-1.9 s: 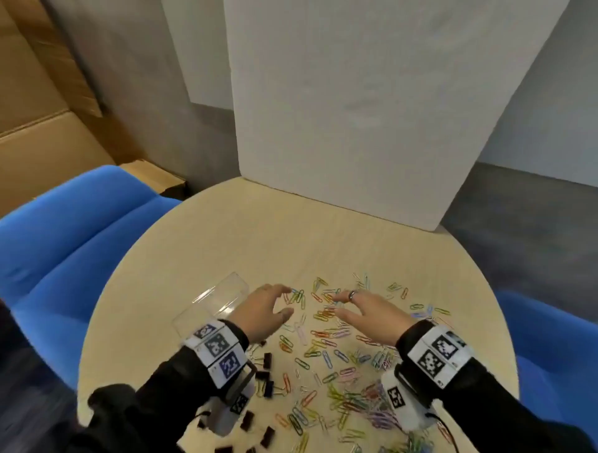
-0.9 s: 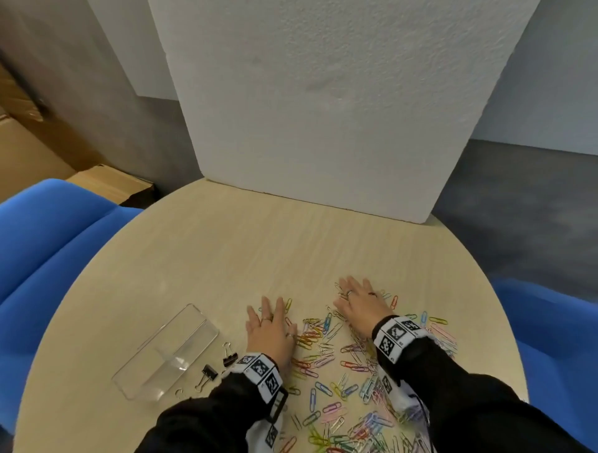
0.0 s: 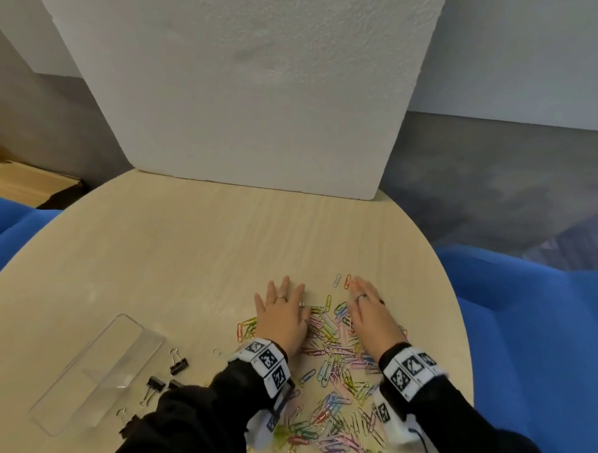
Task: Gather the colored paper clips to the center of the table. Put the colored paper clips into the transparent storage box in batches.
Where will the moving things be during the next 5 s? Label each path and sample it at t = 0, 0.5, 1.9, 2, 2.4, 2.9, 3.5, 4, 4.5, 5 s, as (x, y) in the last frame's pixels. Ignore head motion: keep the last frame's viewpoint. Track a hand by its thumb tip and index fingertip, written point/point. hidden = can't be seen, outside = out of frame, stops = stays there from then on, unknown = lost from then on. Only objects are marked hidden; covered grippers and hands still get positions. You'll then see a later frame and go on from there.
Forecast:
transparent storage box: (97, 375) (97, 375) (97, 375) (97, 375) (97, 375) (111, 361) (172, 297) (212, 299) (200, 302) (205, 300)
pile of colored paper clips: (335, 364) (336, 380) (319, 400) (312, 396) (288, 389) (276, 390) stops
small bunch of colored paper clips: hidden hidden hidden hidden hidden (306, 328) (320, 319) (267, 274) (220, 288) (222, 297)
left hand: (308, 304)/(302, 280) (315, 311)/(316, 283) (305, 336)/(308, 308) (298, 331)/(305, 308) (203, 303)/(203, 268) (130, 392)/(114, 323) (171, 314)/(179, 270) (210, 314)/(217, 268) (212, 315)/(210, 283) (212, 314)/(211, 284)
right hand: (349, 296)/(348, 275) (370, 310)/(361, 300) (324, 333)/(327, 312) (317, 337)/(320, 312) (292, 347)/(308, 307) (299, 336)/(302, 320) (310, 323)/(313, 310) (255, 278)/(254, 264) (221, 295)/(211, 283) (223, 296)/(215, 280)

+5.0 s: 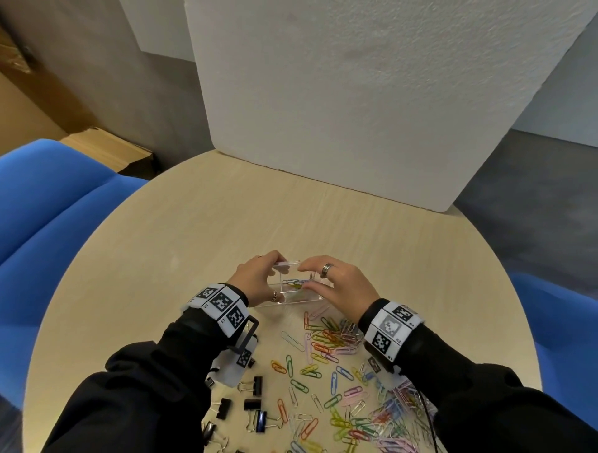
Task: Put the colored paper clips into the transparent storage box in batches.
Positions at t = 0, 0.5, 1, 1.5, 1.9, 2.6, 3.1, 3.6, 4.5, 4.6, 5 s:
pile of colored paper clips: (344, 383) (344, 383) (342, 403) (348, 391) (352, 407) (342, 404) (342, 404) (353, 418) (358, 405) (358, 406) (349, 426)
small bunch of colored paper clips: hidden hidden hidden hidden (326, 353) (339, 317) (293, 280) hidden hidden hidden hidden
right hand: (304, 283)/(298, 266) (333, 294)/(330, 292) (307, 335)/(298, 318) (356, 305)/(360, 293) (319, 378)/(317, 339) (328, 322)/(325, 318) (295, 285)/(290, 274) (292, 394)/(286, 382) (363, 303)/(365, 296) (359, 306)/(365, 301) (313, 389)/(317, 343)

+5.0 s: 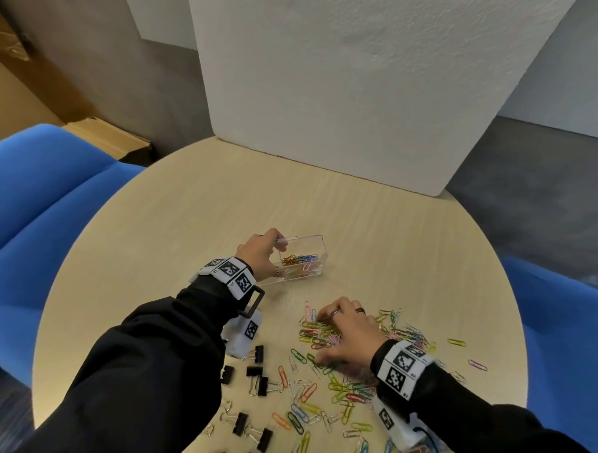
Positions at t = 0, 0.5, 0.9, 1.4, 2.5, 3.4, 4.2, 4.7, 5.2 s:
pile of colored paper clips: (348, 374) (346, 366) (346, 366) (346, 366) (346, 366) (379, 363) (377, 375) (377, 378) (378, 380)
right hand: (312, 356)/(316, 316) (326, 333)/(313, 326) (328, 328)/(317, 327) (330, 303)/(319, 302) (307, 271)/(308, 258) (309, 406)/(301, 396) outside outside outside

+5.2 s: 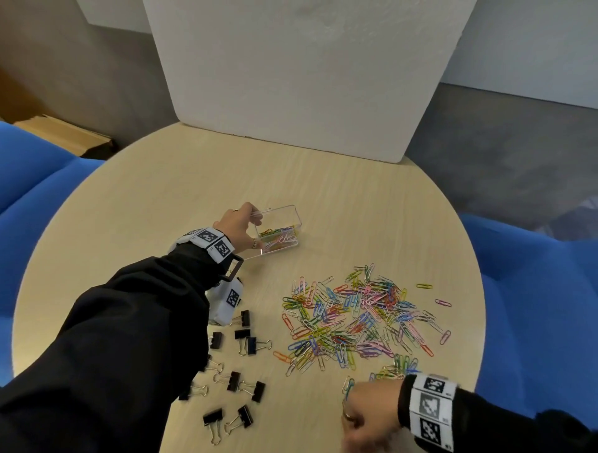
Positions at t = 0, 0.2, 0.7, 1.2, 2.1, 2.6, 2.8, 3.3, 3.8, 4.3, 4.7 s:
transparent storage box: (267, 231) (266, 231) (266, 231) (267, 231) (268, 232) (287, 251) (287, 254) (288, 250) (291, 242) stops
pile of colored paper clips: (355, 318) (351, 316) (355, 321) (352, 322) (334, 321) (328, 321) stops
small bunch of colored paper clips: hidden hidden hidden hidden (360, 290) (357, 265) (333, 234) hidden hidden hidden hidden
left hand: (265, 245)/(258, 219) (266, 244)/(258, 219) (265, 245)/(258, 219) (264, 244)/(258, 219) (266, 244)/(261, 220) (283, 263)/(280, 237) (284, 265)/(282, 238) (287, 259)/(283, 235) (289, 250)/(284, 228) stops
right hand: (337, 440)/(367, 432) (326, 366)/(333, 374) (362, 399)/(380, 413) (429, 281)/(433, 284) (346, 296)/(351, 285) (343, 268)/(345, 261) (323, 236)/(324, 229) (324, 224)/(322, 231) (325, 286)/(330, 268) (320, 297)/(318, 286) (323, 269)/(320, 261)

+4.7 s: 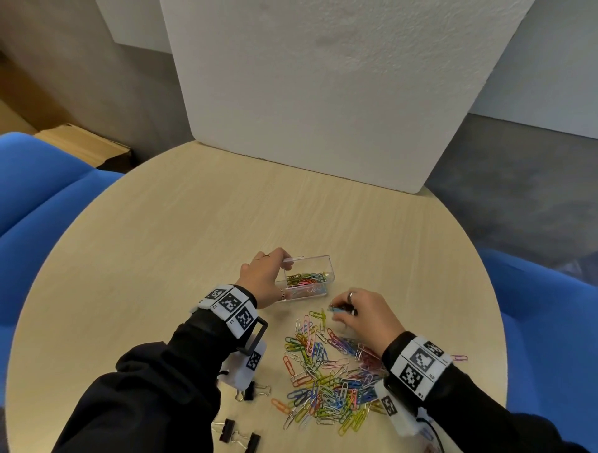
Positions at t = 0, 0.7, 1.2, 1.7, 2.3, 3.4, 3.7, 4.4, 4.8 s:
pile of colored paper clips: (332, 375) (332, 375) (329, 381) (329, 390) (341, 386) stops
right hand: (330, 312)/(327, 303) (316, 270)/(311, 262) (307, 321)/(307, 303) (310, 365)/(294, 337) (319, 367)/(317, 351) (306, 284)/(312, 269) (313, 285)/(307, 279) (312, 284)/(314, 281) (308, 280)/(305, 271)

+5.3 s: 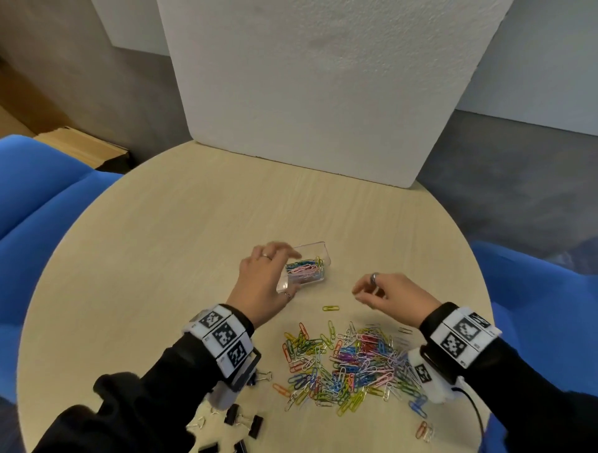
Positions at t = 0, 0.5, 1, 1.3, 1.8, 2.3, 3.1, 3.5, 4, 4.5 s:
pile of colored paper clips: (348, 364) (360, 371) (362, 370) (365, 367) (353, 368) (344, 366) (339, 363) stops
small bunch of colored paper clips: hidden hidden hidden hidden hidden (358, 332) (345, 283) (304, 271) hidden hidden
left hand: (302, 281)/(302, 252) (295, 394)/(308, 389) (307, 342)/(298, 310) (324, 345)/(330, 320) (335, 322)/(345, 302) (325, 265)/(329, 234) (290, 286)/(296, 247) stops
right hand: (354, 293)/(350, 295) (385, 410)/(406, 428) (445, 341)/(449, 336) (401, 342)/(403, 334) (369, 338)/(369, 319) (342, 343)/(346, 309) (335, 281)/(333, 274) (306, 270)/(297, 261) (305, 266)/(304, 254) (302, 299)/(297, 286)

